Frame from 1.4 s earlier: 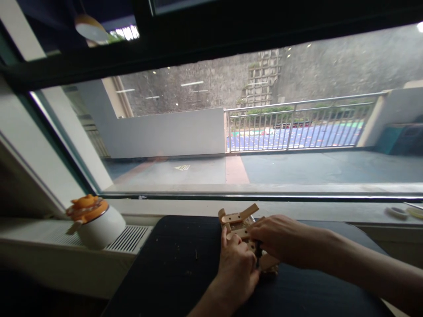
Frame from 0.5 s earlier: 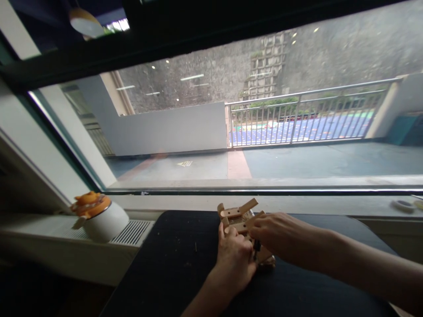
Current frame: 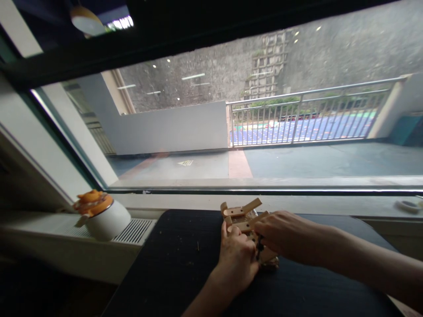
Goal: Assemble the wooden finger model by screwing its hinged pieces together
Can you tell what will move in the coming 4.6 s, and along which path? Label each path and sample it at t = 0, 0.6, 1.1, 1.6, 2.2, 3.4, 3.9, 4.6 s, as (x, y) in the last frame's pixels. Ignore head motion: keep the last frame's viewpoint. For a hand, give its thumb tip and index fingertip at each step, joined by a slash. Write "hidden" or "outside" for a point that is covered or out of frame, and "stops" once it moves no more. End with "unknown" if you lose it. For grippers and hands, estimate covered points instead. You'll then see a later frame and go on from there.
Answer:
right hand: (267, 238)/(262, 245) (264, 241)/(250, 244) (266, 241)/(251, 244) (269, 238)/(260, 243) (260, 240)/(245, 243) (262, 241)/(254, 243) unknown

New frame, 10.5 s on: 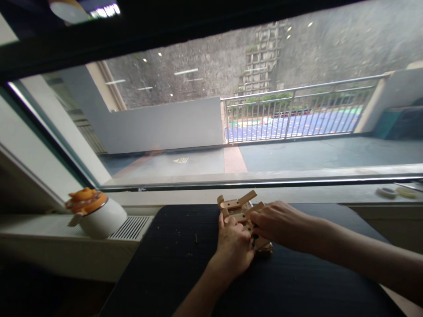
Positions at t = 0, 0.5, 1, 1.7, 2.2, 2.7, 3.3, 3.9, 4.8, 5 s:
left hand: (255, 246)/(252, 240) (253, 244)/(254, 239) (254, 245)/(255, 239) (235, 255)/(232, 238) (232, 252)/(231, 238) stops
right hand: (261, 225)/(259, 229) (259, 231)/(253, 236) (260, 228)/(256, 235) (263, 227)/(262, 232) (262, 232)/(258, 237) (259, 226)/(256, 229) (259, 230)/(254, 235) (258, 232)/(253, 235) (260, 233)/(252, 235) (260, 234)/(256, 238)

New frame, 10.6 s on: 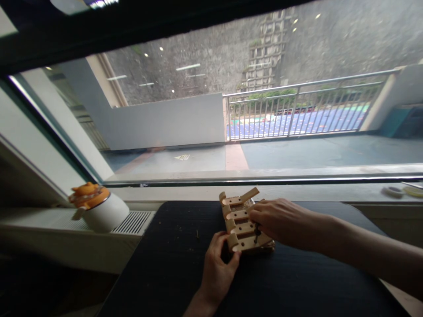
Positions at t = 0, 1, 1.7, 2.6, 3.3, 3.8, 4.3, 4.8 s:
right hand: (265, 225)/(260, 227) (265, 229)/(261, 234) (267, 228)/(259, 231) (266, 224)/(256, 225) (268, 222)/(268, 224) (263, 230)/(260, 235) (256, 222)/(260, 227) (266, 226)/(267, 233)

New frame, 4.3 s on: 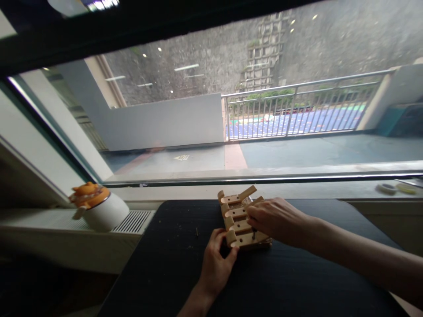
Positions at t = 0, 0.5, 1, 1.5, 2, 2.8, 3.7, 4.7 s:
black-handled screwdriver: (254, 229) (258, 229) (254, 230) (255, 228) (257, 227) (261, 221) (268, 219) (259, 219)
right hand: (253, 218)/(257, 223) (262, 222)/(263, 228) (251, 217)/(256, 224) (253, 219)/(258, 225) (258, 219)/(259, 223) (259, 211)/(264, 218) (268, 216)/(266, 215) (259, 214)/(256, 216)

